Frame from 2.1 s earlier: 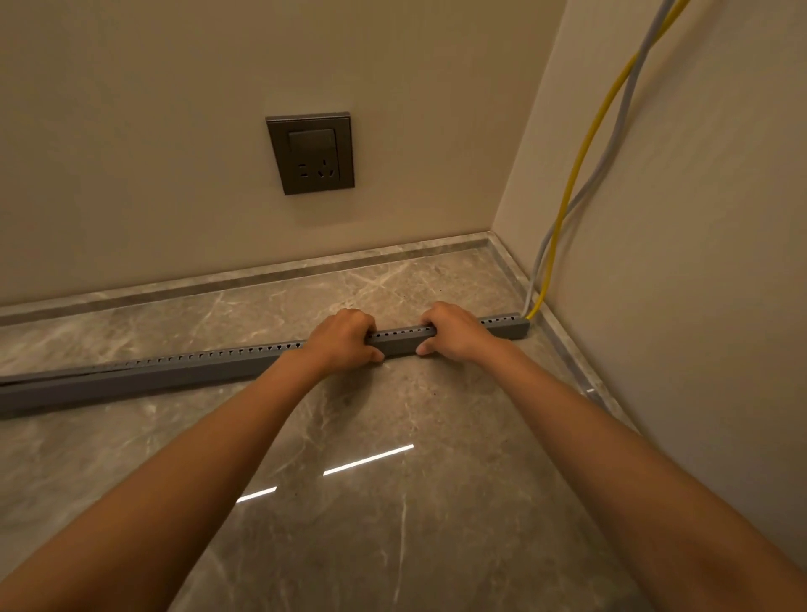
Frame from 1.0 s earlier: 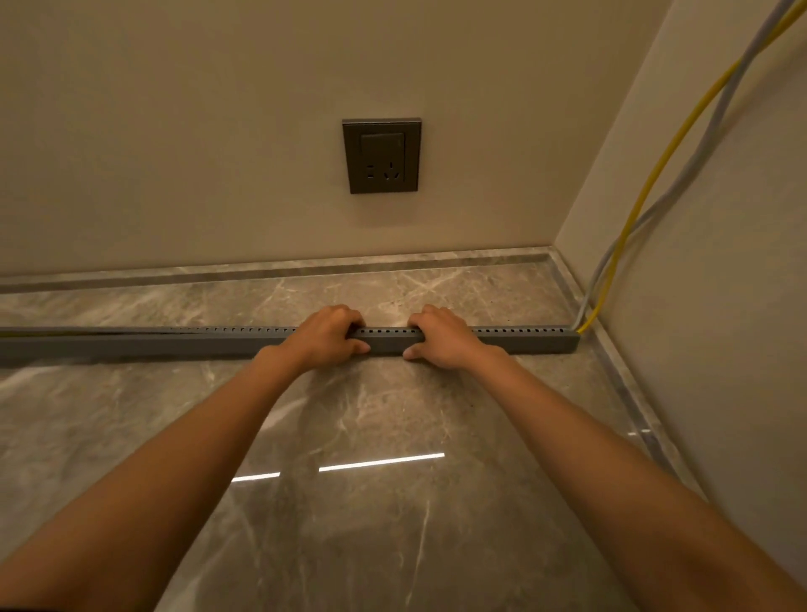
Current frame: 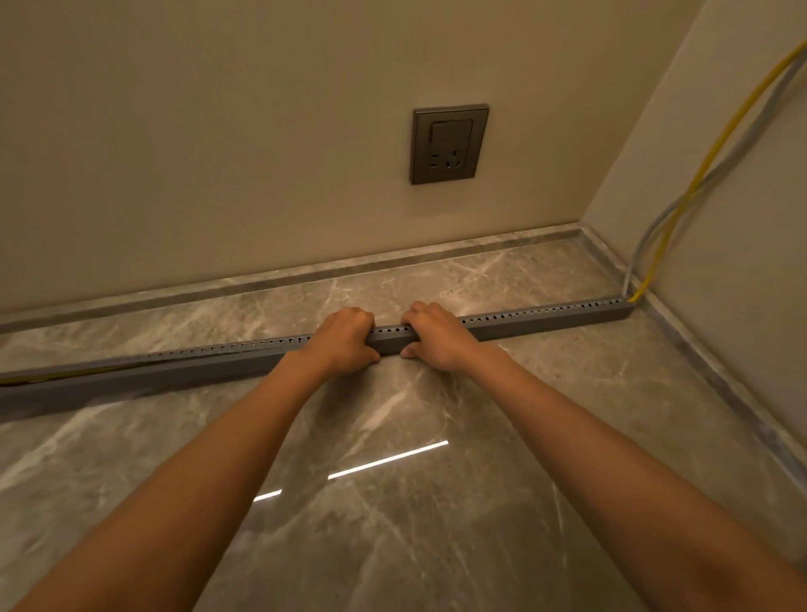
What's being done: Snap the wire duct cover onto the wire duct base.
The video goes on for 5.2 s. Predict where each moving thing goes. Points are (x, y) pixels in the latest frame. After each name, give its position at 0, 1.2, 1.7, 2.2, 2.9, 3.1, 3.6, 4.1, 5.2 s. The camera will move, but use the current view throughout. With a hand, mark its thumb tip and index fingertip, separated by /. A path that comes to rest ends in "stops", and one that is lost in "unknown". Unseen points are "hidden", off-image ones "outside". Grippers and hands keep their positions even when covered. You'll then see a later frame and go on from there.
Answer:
long gray slotted wire duct with cover: (271, 356) (275, 355) (325, 348) (323, 348) (274, 354) (271, 354) (214, 361) (223, 362) (270, 357)
left hand: (376, 349)/(369, 330) (376, 339)/(370, 326) (315, 352)/(309, 332) (316, 345)/(313, 330) (257, 355)/(256, 338) (254, 356)/(257, 334) (199, 371)/(191, 356) (207, 371)/(208, 357) (145, 383)/(150, 366)
right hand: (399, 347)/(403, 324) (396, 342)/(398, 332) (340, 346)/(347, 337) (336, 350)/(346, 339) (284, 360)/(298, 346) (281, 361)/(295, 343) (216, 372)/(231, 347) (229, 373)/(242, 358) (167, 377)/(185, 364)

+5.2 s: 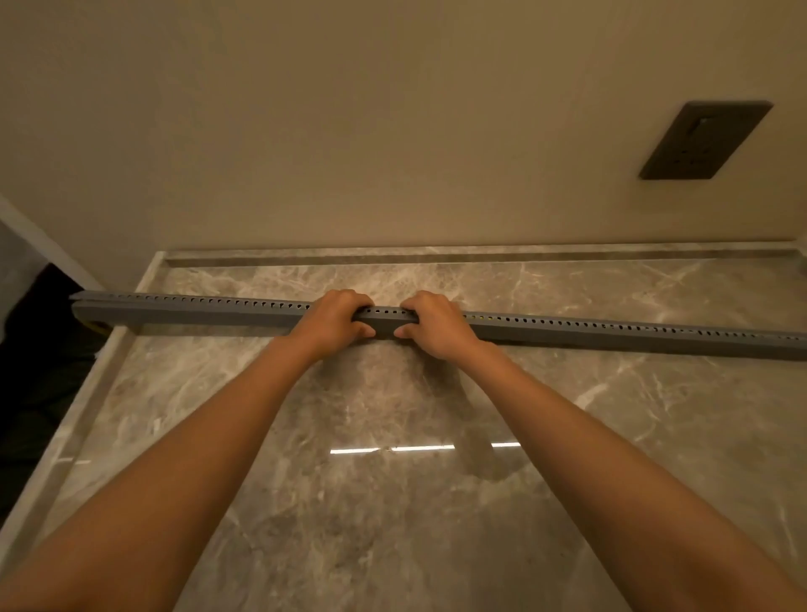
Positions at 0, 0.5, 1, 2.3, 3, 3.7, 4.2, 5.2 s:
long gray slotted wire duct with cover: (479, 327) (443, 327) (411, 325) (359, 323) (319, 321) (301, 321) (298, 321) (422, 326)
left hand: (373, 329)/(372, 315) (316, 321)/(317, 305) (302, 318)/(301, 305) (237, 320)/(238, 307) (175, 308)/(168, 294) (117, 311)/(126, 296) (116, 310)/(125, 301) (365, 317)/(385, 302)
right hand: (393, 328)/(401, 319) (347, 320)/(360, 312) (323, 324)/(334, 307) (261, 325)/(273, 317) (185, 319)/(204, 310) (146, 311)/(170, 307) (146, 311)/(171, 311) (437, 329)/(440, 305)

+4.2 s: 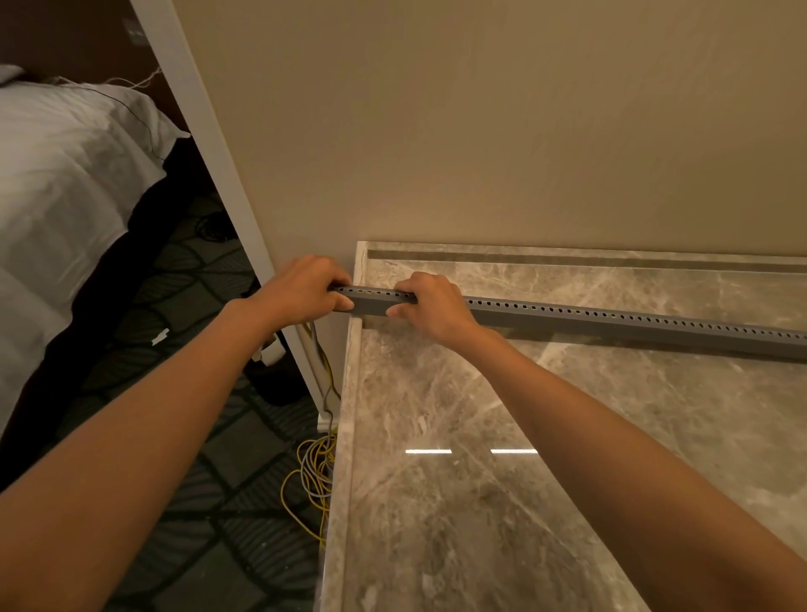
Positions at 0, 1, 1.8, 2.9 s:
long gray slotted wire duct with cover: (561, 322) (670, 333) (738, 325) (728, 270)
left hand: (351, 300)/(349, 291) (622, 321)/(630, 306) (689, 326)/(677, 308) (679, 274)/(670, 267)
right hand: (387, 303)/(400, 304) (679, 336)/(672, 312) outside outside/(797, 262)

